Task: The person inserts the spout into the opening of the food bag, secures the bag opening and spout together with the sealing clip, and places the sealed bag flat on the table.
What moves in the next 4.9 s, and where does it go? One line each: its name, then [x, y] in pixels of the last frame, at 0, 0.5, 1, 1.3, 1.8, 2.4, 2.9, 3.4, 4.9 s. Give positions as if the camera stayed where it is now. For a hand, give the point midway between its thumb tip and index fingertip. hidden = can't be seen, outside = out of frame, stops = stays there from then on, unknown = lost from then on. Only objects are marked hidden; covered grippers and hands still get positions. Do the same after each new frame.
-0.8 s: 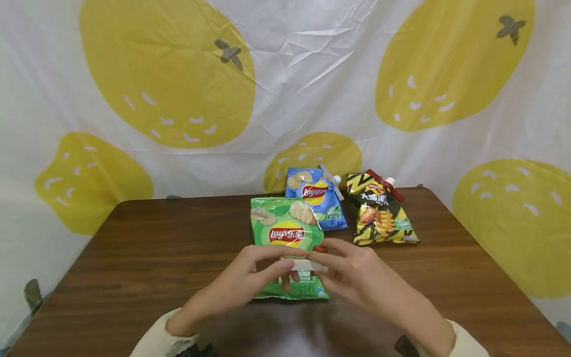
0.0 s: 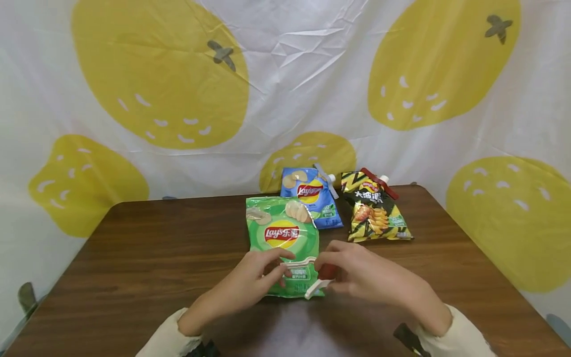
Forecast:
green Lay's chip bag: [282, 245] [282, 245] [283, 245] [283, 246] [282, 247] [280, 251] [280, 249] [279, 249] [264, 259]
white sealing clip: [316, 277] [350, 261] [339, 255] [350, 266] [346, 272] stops
red spout: [327, 271] [362, 256] [350, 255] [348, 258] [348, 253] [331, 221] [324, 213] [323, 215] [297, 229]
left hand: [295, 259] [280, 244] [275, 212] [277, 199] [271, 196] [265, 202] [264, 205] [264, 205] [279, 215]
right hand: [322, 277] [357, 261] [345, 259] [341, 261] [343, 248] [330, 219] [327, 209] [325, 210] [302, 223]

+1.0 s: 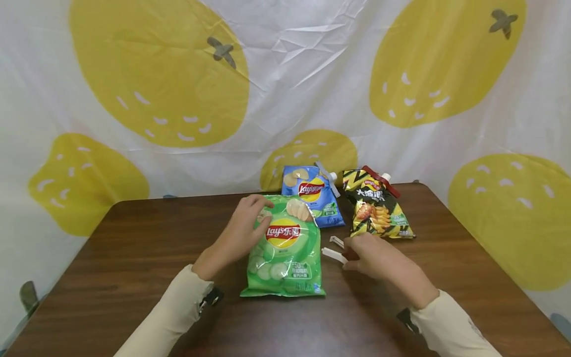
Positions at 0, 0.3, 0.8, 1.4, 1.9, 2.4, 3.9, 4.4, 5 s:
green Lay's chip bag: [284, 244] [284, 245] [283, 246] [281, 250] [281, 248] [280, 248] [265, 259] [260, 261] [257, 260]
white sealing clip: [341, 255] [352, 267] [348, 272] stops
red spout: [352, 254] [350, 257] [350, 251] [332, 220] [326, 212] [324, 214] [298, 228] [293, 226] [292, 230]
left hand: [276, 211] [278, 197] [272, 195] [265, 200] [265, 203] [265, 203] [280, 213] stops
right hand: [347, 258] [342, 260] [345, 247] [331, 217] [328, 208] [326, 209] [303, 222] [298, 220] [294, 224]

